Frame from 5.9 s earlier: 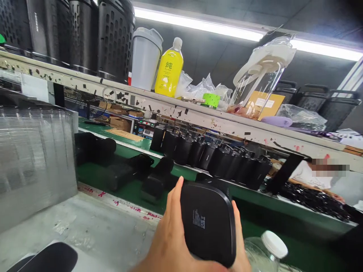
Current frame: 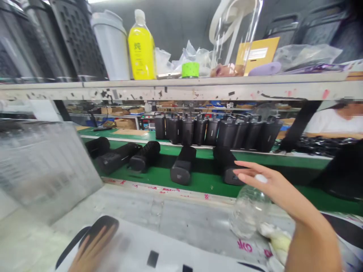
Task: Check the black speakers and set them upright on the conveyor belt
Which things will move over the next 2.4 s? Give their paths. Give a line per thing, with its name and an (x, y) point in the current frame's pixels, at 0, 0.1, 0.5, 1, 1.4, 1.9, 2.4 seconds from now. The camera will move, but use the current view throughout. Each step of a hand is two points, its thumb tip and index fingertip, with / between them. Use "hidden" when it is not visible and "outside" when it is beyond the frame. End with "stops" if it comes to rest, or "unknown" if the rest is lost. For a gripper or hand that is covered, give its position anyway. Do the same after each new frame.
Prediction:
black Merkury speaker: (227, 165) (227, 165) (227, 165) (227, 165) (227, 165) (249, 164) (255, 169)
black speaker: (183, 165) (183, 165) (183, 165) (183, 165) (183, 165) (184, 159) (207, 163)
clear plastic bottle with white cap: (250, 209) (245, 208) (352, 233) (354, 256) (354, 256) (354, 256) hidden
right hand: (234, 173)/(233, 163) (233, 167)/(233, 166) outside unknown

